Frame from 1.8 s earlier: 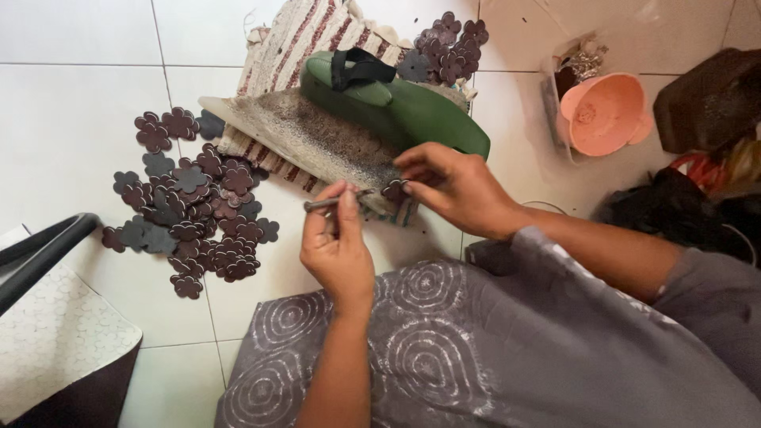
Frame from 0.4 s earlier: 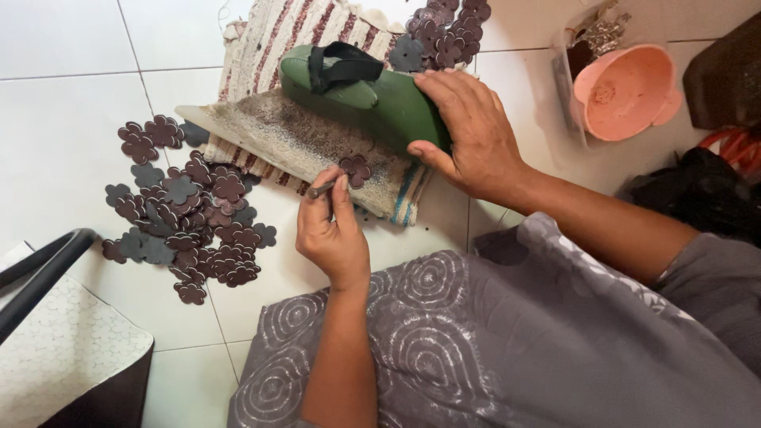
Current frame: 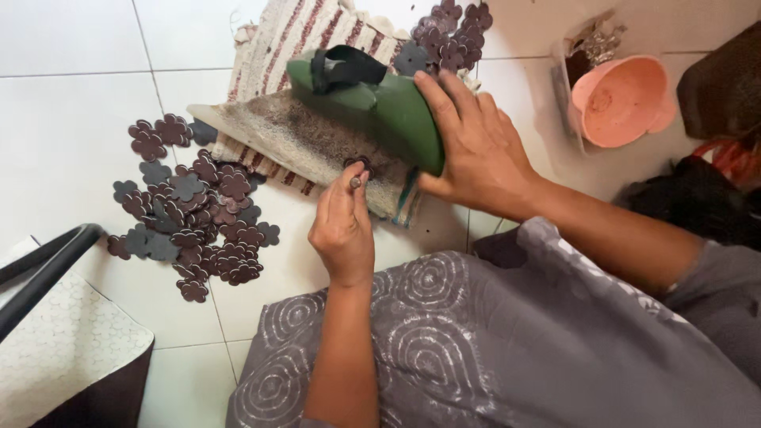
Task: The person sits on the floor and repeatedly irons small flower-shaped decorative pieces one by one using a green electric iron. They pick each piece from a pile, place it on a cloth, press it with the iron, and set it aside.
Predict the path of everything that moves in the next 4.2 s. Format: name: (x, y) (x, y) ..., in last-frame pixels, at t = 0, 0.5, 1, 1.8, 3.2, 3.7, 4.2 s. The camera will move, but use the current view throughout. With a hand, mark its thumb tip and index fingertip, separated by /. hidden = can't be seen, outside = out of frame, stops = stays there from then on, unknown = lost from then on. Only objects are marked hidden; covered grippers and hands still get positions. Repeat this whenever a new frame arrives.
green shoe last with black strap: (371, 109) (436, 118) (423, 151) (373, 111) (383, 122) stops
metal hole punch rod: (357, 180) (366, 164) (360, 167) (351, 172) (288, 270) (285, 249) (301, 238)
left hand: (361, 179)/(356, 164) (363, 167)/(360, 154) (364, 169)/(362, 155) (354, 175)/(350, 165) (291, 268)/(283, 255) (283, 245)/(272, 232) (300, 236)/(286, 221)
right hand: (427, 183)/(425, 78) (483, 237)/(489, 132) (484, 234)/(484, 131) (426, 188)/(418, 87) (367, 216)/(346, 210) (341, 253)/(328, 241) (372, 184)/(356, 166)

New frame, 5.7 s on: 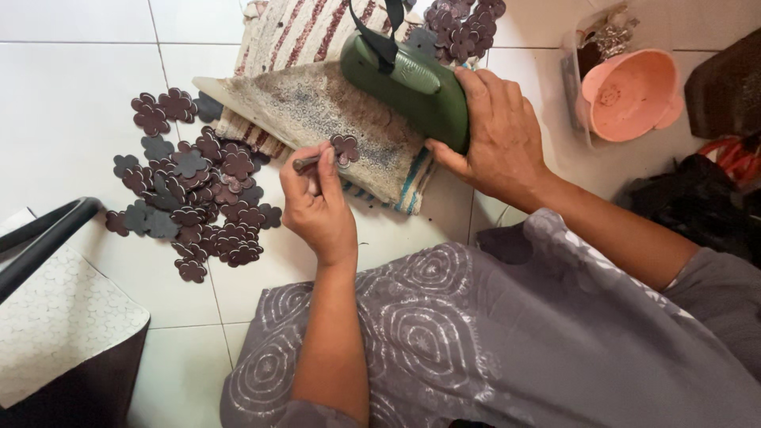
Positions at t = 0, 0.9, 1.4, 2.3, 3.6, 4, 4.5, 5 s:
green shoe last with black strap: (410, 89) (529, 62) (402, 157) (710, 135) (378, 74) stops
metal hole punch rod: (313, 160) (353, 137) (355, 135) (358, 131) (365, 181) (322, 216) (314, 237) (316, 232)
brown leather flower piece: (345, 147) (345, 147) (345, 147) (345, 147) (412, 165) (442, 121) hidden hidden
left hand: (327, 155)/(316, 147) (353, 143)/(346, 128) (356, 149)/(349, 130) (360, 141)/(353, 125) (386, 173)/(380, 158) (337, 221)/(327, 194) (317, 239)/(313, 221) (320, 231)/(317, 216)
right hand: (434, 149)/(463, 68) (506, 230)/(527, 96) (460, 226)/(454, 129) (537, 188)/(488, 205) (429, 169)/(421, 143) (465, 123)/(456, 97) (316, 130)/(297, 118) (240, 171)/(211, 155)

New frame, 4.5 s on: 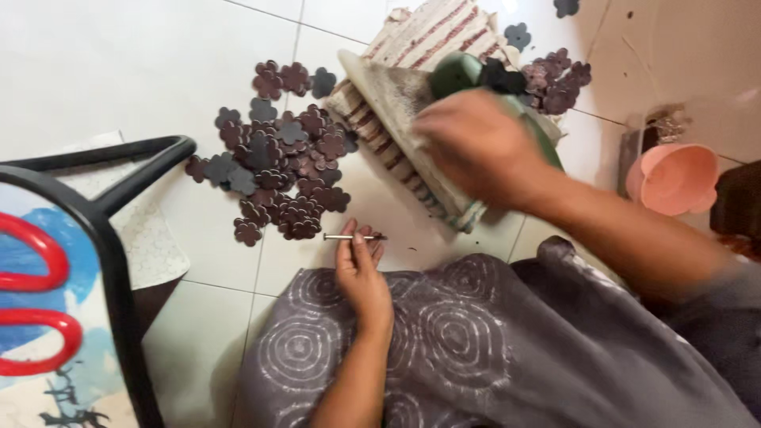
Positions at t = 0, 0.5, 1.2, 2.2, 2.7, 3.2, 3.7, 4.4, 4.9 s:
green shoe last with black strap: (476, 81) (476, 81) (476, 81) (503, 121) (503, 121) (502, 118) (524, 125) (531, 166) (487, 186)
metal hole punch rod: (354, 237) (359, 232) (358, 229) (398, 180) (400, 178) (425, 176) (439, 167) (443, 163) hidden
left hand: (359, 239)/(356, 222) (364, 232)/(362, 218) (365, 228)/(360, 212) (411, 178)/(409, 166) (414, 177)/(413, 168) (431, 174)/(431, 165) (436, 168)/(439, 157) (436, 172)/(438, 160) (427, 180)/(431, 170)
right hand: (423, 140)/(417, 125) (334, 157)/(314, 135) (472, 204)/(462, 180) (494, 182)/(546, 113) (494, 189)/(546, 114) (500, 191)/(545, 110) (533, 210)/(578, 119) (547, 263)/(579, 173) (527, 274)/(540, 185)

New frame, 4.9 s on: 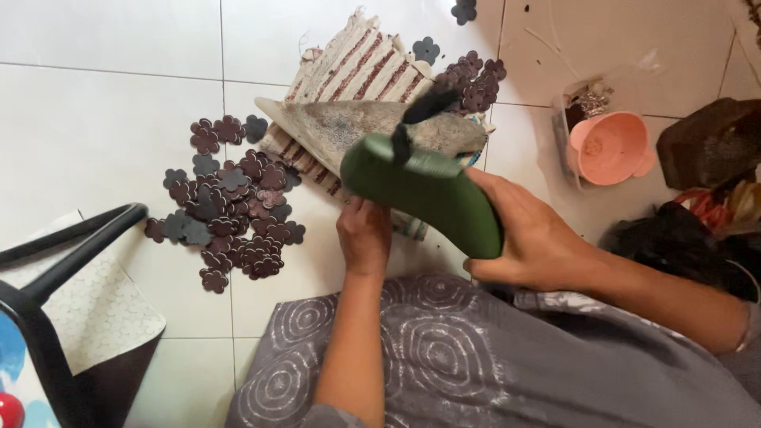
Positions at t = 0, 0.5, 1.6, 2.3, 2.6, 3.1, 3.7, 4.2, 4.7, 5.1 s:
green shoe last with black strap: (426, 193) (429, 169) (421, 123) stops
metal hole punch rod: hidden hidden (393, 211) (395, 209) (450, 220) (620, 162) (623, 167) (403, 263) (312, 233) (284, 238)
left hand: (380, 196)/(380, 186) (385, 190)/(383, 175) (407, 211)/(409, 201) (408, 214)/(410, 198) (442, 237)/(445, 221) (426, 237)/(423, 208) (411, 279)/(409, 254) (413, 274)/(394, 259) (322, 232)/(314, 223) (293, 237)/(288, 229)
right hand: (485, 269)/(478, 181) (470, 246)/(476, 163) (440, 212)/(436, 170) (479, 151)/(491, 101) (450, 234)/(444, 215) (624, 153)/(620, 147) (611, 168)/(619, 160) (408, 266)/(400, 252) (256, 184)/(242, 152) (244, 172)/(237, 157)

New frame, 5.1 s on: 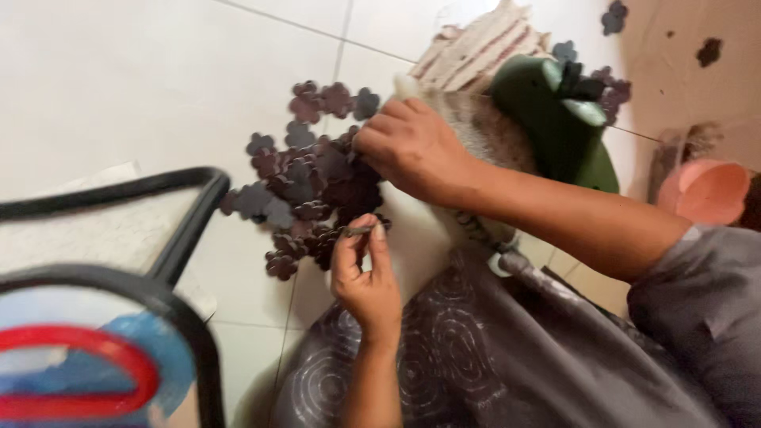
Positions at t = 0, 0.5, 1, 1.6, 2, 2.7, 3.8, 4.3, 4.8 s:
green shoe last with black strap: (553, 122) (553, 122) (543, 128) (528, 132) (526, 129) (526, 126) (581, 190) (548, 183) (544, 198)
metal hole punch rod: (363, 229) (404, 228) (432, 211) (438, 203) (443, 204) (472, 197) hidden hidden hidden
brown leather flower piece: hidden (492, 197) (507, 187) stops
left hand: (373, 231)/(367, 220) (413, 231)/(407, 219) (446, 211)/(440, 199) (451, 199)/(445, 188) (457, 199)/(452, 188) (468, 201)/(477, 182) (480, 184)/(488, 164) (478, 184)/(487, 161) (468, 188)/(473, 172)
right hand: (350, 153)/(347, 135) (505, 199)/(493, 195) (546, 177)/(607, 116) (527, 200)/(589, 130) (525, 203)/(586, 132) (526, 204)/(576, 114) (588, 288)/(611, 194) (576, 273)/(597, 192) (570, 276)/(589, 184)

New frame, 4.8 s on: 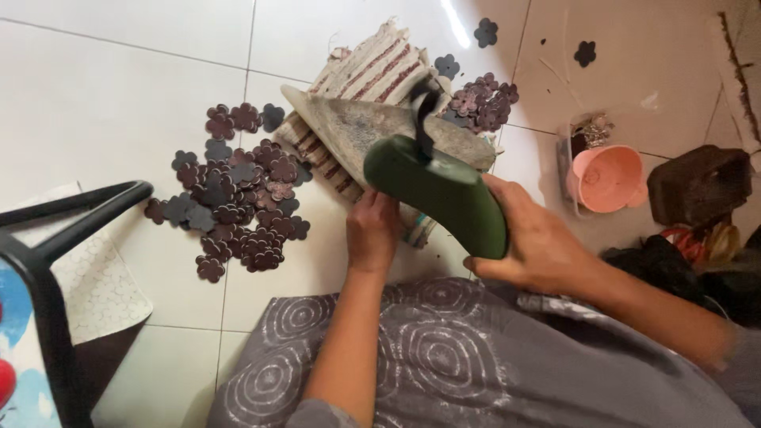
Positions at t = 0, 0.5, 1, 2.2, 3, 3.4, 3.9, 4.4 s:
green shoe last with black strap: (440, 193) (422, 137) (440, 145) (440, 145) (440, 145) (440, 145) (423, 142) (459, 135)
metal hole punch rod: hidden (391, 189) (411, 227) (302, 249) (294, 250) (319, 237) (350, 197) (357, 196)
brown leather flower piece: (395, 182) (395, 182) (437, 208) hidden hidden hidden hidden hidden
brown leather flower piece: hidden hidden hidden hidden (330, 174) (357, 178) (388, 182) (388, 182)
left hand: (392, 194)/(393, 179) (387, 191)/(391, 174) (429, 217)/(423, 205) (309, 249)/(309, 237) (302, 250)/(298, 238) (330, 235)/(326, 223) (371, 194)/(365, 182) (372, 192)/(369, 182)
right hand: (474, 264)/(482, 178) (438, 190)/(464, 124) (449, 218)/(451, 190) (310, 201)/(292, 186) (336, 186)/(319, 164) (387, 190)/(374, 168) (444, 201)/(469, 126) (467, 197)/(502, 130)

